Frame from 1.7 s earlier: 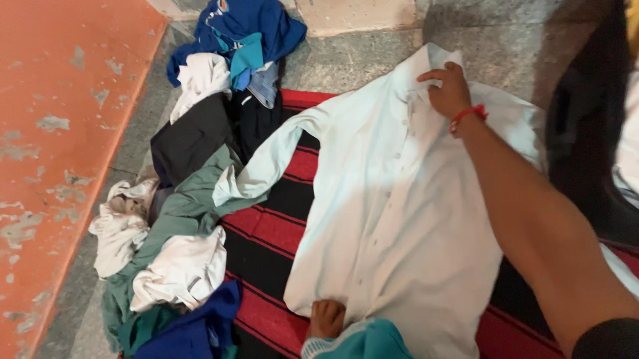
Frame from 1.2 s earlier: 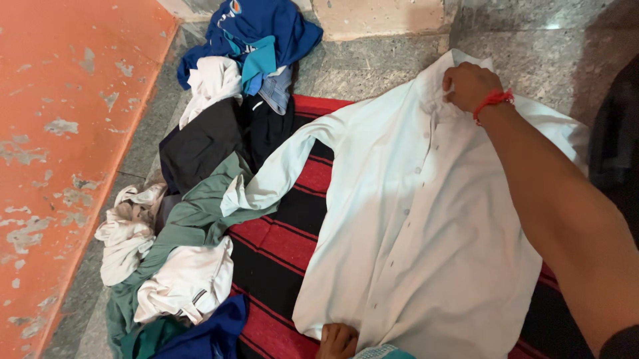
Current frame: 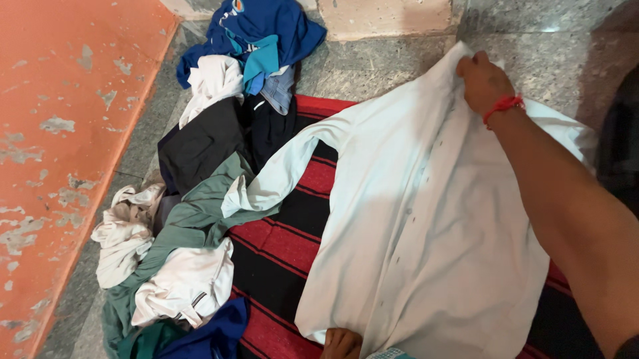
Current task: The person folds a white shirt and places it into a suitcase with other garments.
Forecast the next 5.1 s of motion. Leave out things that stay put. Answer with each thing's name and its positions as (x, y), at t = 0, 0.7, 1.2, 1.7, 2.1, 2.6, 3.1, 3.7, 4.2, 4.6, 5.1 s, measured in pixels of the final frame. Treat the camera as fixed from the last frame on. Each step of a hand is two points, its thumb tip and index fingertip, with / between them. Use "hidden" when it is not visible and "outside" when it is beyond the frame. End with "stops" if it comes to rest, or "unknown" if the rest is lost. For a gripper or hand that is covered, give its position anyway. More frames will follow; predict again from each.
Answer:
pale blue-white button-up shirt: (429, 209) (425, 223) (428, 229) (424, 225) (411, 230) stops
left hand: (360, 348)/(359, 341) (358, 355)/(357, 336) (357, 356)/(363, 338) (360, 358)/(363, 338) (352, 345)/(351, 319) (340, 356)/(339, 333) outside/(363, 330) outside/(357, 333) (343, 340)/(346, 312) outside/(591, 332) outside
right hand: (469, 82)/(463, 74) (518, 111)/(528, 109) (485, 123)/(478, 99) (449, 126)/(449, 100) (421, 259)/(422, 229) outside/(460, 331) outside outside outside outside outside

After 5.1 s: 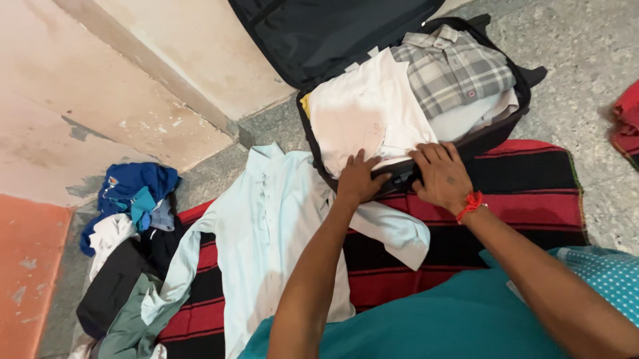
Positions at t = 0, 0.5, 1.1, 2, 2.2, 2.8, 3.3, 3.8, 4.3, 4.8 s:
cream-white shirt with lilac collar lining: (367, 112) (366, 108) (365, 107) (363, 108) (362, 107) (383, 141) (391, 116) (411, 149) (417, 204) (411, 231)
left hand: (389, 176)/(379, 157) (372, 153)/(361, 144) (374, 160)/(371, 147) (326, 136)/(323, 124) (333, 135)/(325, 118) (409, 211)/(404, 184) (352, 195)/(329, 172) unknown
right hand: (415, 182)/(412, 152) (420, 147)/(429, 126) (401, 150)/(423, 137) (398, 110)/(397, 113) (412, 105)/(405, 126) (387, 136)/(383, 133) (400, 98)/(381, 75) (424, 120)/(404, 106) (369, 186)/(373, 164) (423, 227)/(413, 217)

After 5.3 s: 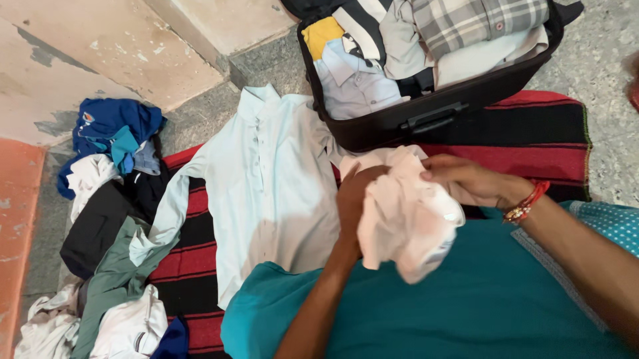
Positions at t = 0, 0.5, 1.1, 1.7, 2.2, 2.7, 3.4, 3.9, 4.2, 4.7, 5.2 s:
cream-white shirt with lilac collar lining: (404, 209) (367, 191) (359, 179) (362, 177) (355, 174) (371, 173) (383, 174) (372, 176) (368, 178) (379, 177) (379, 161)
right hand: (424, 175)/(407, 172) (433, 200)/(423, 152) (449, 157)/(442, 153) (417, 185)/(439, 158) (462, 148)/(460, 139) (515, 137)/(516, 129) (529, 140)/(556, 112) (395, 192)/(389, 175) (396, 171)/(393, 171) (401, 155)/(391, 150) (433, 66)/(426, 58)

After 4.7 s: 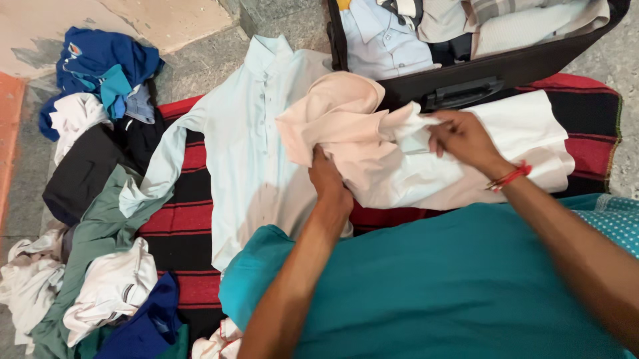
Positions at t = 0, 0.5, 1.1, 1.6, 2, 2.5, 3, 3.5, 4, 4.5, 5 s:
cream-white shirt with lilac collar lining: (404, 150) (410, 132) (420, 138) (417, 136) (408, 138) (402, 137) (401, 143) (426, 141) (428, 149) (437, 143) (429, 142)
left hand: (316, 144)/(325, 138) (304, 154)/(326, 147) (372, 163)/(364, 148) (355, 156)/(357, 139) (307, 162)/(340, 129) (294, 202)/(333, 158) (340, 231)/(374, 178) (436, 220)/(426, 170) (373, 158)/(336, 144) (402, 126)/(398, 125) (375, 117)/(382, 134)
right hand: (432, 129)/(420, 123) (486, 30)/(480, 20) (377, 108)/(380, 98) (385, 104)/(395, 105) (371, 234)/(355, 216) (391, 212)/(380, 208) (429, 124)/(420, 112) (438, 136)/(425, 130) (459, 130)/(441, 111) (465, 99)/(455, 80) (420, 163)/(429, 137)

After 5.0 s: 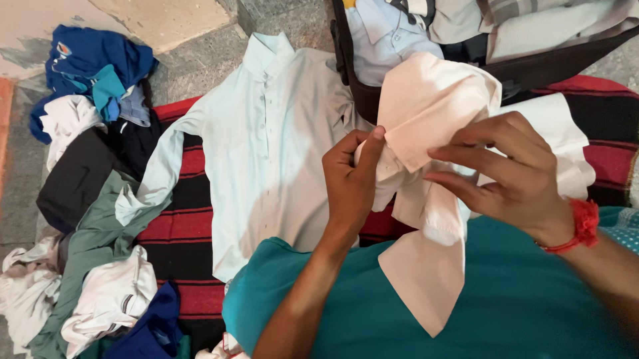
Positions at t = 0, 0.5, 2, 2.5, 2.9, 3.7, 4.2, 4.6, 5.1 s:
cream-white shirt with lilac collar lining: (439, 160) (436, 166) (440, 169) (442, 168) (440, 169) (440, 168) (442, 172) stops
left hand: (380, 132)/(387, 149) (384, 140)/(393, 148) (413, 162)/(402, 147) (410, 154)/(404, 146) (409, 152)/(396, 145) (411, 164)/(394, 147) (410, 160)/(405, 147) (424, 167)/(409, 144) (418, 165)/(405, 145)
right hand: (430, 182)/(439, 155) (427, 170)/(435, 154) (435, 163)/(439, 146) (447, 143)/(445, 131) (441, 146)/(434, 140) (431, 164)/(432, 142) (434, 159)/(432, 139) (437, 156)/(435, 134) (435, 156)/(445, 133)

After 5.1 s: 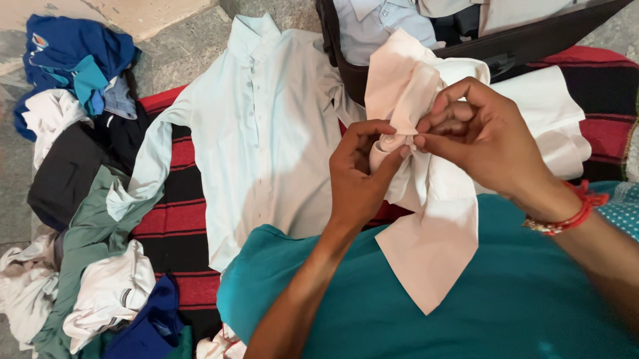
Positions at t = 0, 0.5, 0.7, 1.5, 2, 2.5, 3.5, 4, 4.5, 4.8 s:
left hand: (406, 150)/(392, 130) (402, 148)/(390, 133) (400, 149)/(389, 130) (401, 152)/(374, 105) (391, 139)/(375, 111) (397, 141)/(381, 107) (395, 149)/(386, 115) (400, 151)/(393, 117) (384, 148)/(381, 116) (390, 148)/(379, 117)
right hand: (423, 140)/(433, 115) (425, 137)/(442, 113) (429, 133)/(447, 110) (437, 139)/(441, 98) (451, 120)/(456, 102) (412, 158)/(411, 142) (420, 145)/(421, 129) (421, 145)/(424, 128) (416, 144)/(411, 131) (419, 143)/(411, 133)

